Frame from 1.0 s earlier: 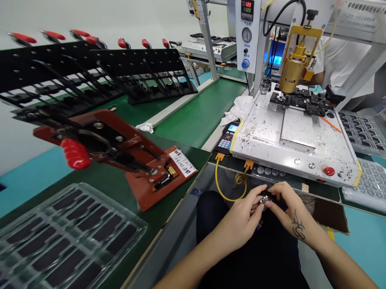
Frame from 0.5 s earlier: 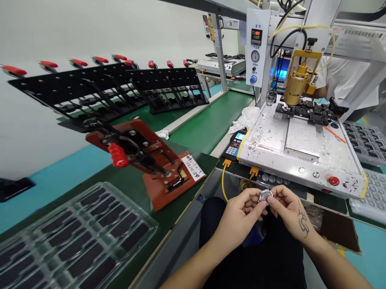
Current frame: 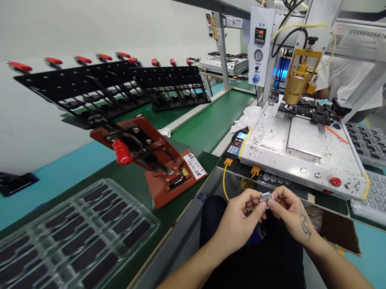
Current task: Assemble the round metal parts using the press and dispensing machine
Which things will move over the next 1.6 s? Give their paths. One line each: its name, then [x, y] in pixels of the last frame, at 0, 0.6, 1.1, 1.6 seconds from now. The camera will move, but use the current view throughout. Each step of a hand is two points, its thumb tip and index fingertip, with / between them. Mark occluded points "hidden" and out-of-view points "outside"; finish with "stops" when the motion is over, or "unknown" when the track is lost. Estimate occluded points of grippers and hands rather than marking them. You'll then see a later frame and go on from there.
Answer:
round silver watch case: [267, 198] [254, 197] [240, 183] [223, 176]
red-handled toggle press lever: [122, 152] [122, 152] [115, 140] [92, 99]
left hand: [269, 203]/[267, 205] [240, 195]/[239, 185] [113, 119]/[100, 156] [101, 166]/[106, 169]
right hand: [268, 201]/[271, 204] [256, 204]/[246, 189] [239, 194]/[233, 177] [223, 183]/[218, 174]

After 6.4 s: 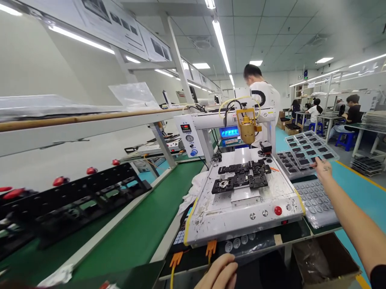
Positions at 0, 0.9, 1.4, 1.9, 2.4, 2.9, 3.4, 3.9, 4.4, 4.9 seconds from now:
round silver watch case: [224, 184] [224, 184] [224, 184] [224, 184] [224, 184] [224, 184] [224, 183] [223, 180] [234, 258] [234, 271]
small round gray disc cover: hidden hidden hidden hidden hidden hidden [280, 252] [288, 247] hidden hidden
clear plastic tray with black pads: [310, 149] [296, 160] [293, 162] stops
right hand: [315, 155]/[315, 159] [297, 171]/[298, 171] [298, 169]/[298, 166] [275, 251]/[269, 252] [258, 256]/[252, 250] [275, 261]/[272, 263] [280, 257]/[275, 245] [287, 250]/[285, 242] [263, 259]/[265, 264] [258, 278]/[258, 282]

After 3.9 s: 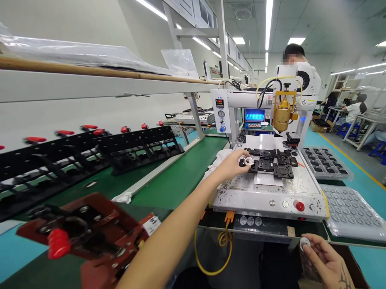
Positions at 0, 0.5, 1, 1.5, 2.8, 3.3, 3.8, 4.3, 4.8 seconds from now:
round silver watch case: [249, 161] [253, 234] [252, 246] [253, 251] [257, 256] stops
left hand: [249, 168]/[251, 160] [253, 245]/[253, 223] [254, 261]/[251, 235] [258, 270]/[252, 237] [262, 275]/[253, 241] [260, 276]/[252, 242] [260, 274]/[253, 244] stops
right hand: [304, 246]/[301, 238] [283, 247]/[283, 251] [277, 263]/[277, 266] [279, 266]/[279, 270] [284, 271]/[284, 275] [283, 269]/[283, 274] [281, 267]/[281, 271] [281, 268]/[281, 272] [283, 269]/[283, 274]

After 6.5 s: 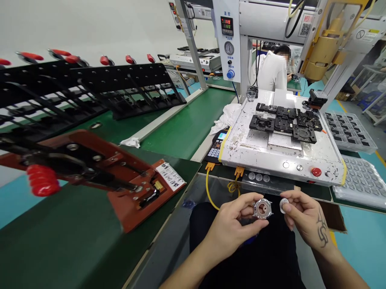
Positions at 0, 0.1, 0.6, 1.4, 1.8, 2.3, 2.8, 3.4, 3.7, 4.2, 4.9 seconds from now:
round silver watch case: [262, 209] [262, 209] [259, 206] [258, 205] [258, 205] [260, 208] [262, 209] [257, 205] [253, 200] [250, 204] [239, 196]
small round gray disc cover: [284, 206] [282, 205] [279, 203] [277, 209] [272, 207] [262, 209] [262, 210] [257, 205] [253, 200] [250, 204] [239, 196]
left hand: [269, 224]/[264, 201] [268, 224]/[263, 200] [256, 205]/[260, 195] [254, 203]/[259, 193] [255, 205]/[260, 193] [259, 207]/[263, 194] [259, 210]/[264, 196] [255, 210]/[257, 188] [255, 206]/[254, 197] [251, 208]/[251, 204] [187, 198]/[186, 184]
right hand: [282, 204]/[281, 198] [281, 204]/[282, 200] [280, 198]/[281, 201] [280, 203]/[283, 211] [275, 202]/[279, 210] [265, 204]/[271, 212] [266, 205]/[271, 212] [262, 209]/[257, 205] [257, 198]/[257, 198] [250, 204]/[251, 203] [242, 205]/[231, 189]

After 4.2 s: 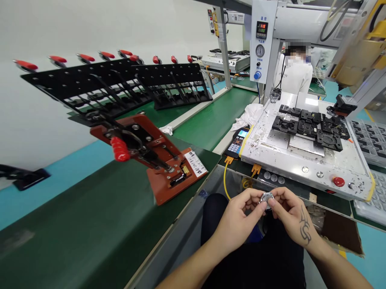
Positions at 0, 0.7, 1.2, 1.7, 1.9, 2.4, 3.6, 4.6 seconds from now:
round silver watch case: hidden hidden hidden [169, 180] [172, 178] [95, 216] [90, 236] outside
round silver watch case: [267, 200] [258, 190] [217, 175] [195, 172] [188, 170] [173, 179] hidden hidden
small round gray disc cover: [267, 200] [258, 190] [217, 175] [195, 172] [188, 170] [173, 179] hidden hidden
red-handled toggle press lever: [119, 149] [119, 149] [79, 102] [100, 95] [100, 95] [100, 95] [147, 148] [161, 142]
left hand: [269, 203]/[268, 201] [221, 181]/[220, 170] [38, 53]/[60, 114] [164, 182]/[165, 183] [178, 182]/[179, 174] [102, 223]/[108, 212] [90, 249]/[94, 227] outside
right hand: [268, 200]/[268, 199] [259, 200]/[252, 182] [218, 184]/[215, 169] [197, 178]/[193, 169] [189, 175]/[186, 168] [173, 184]/[169, 178] [114, 181]/[74, 171] [193, 230]/[195, 216]

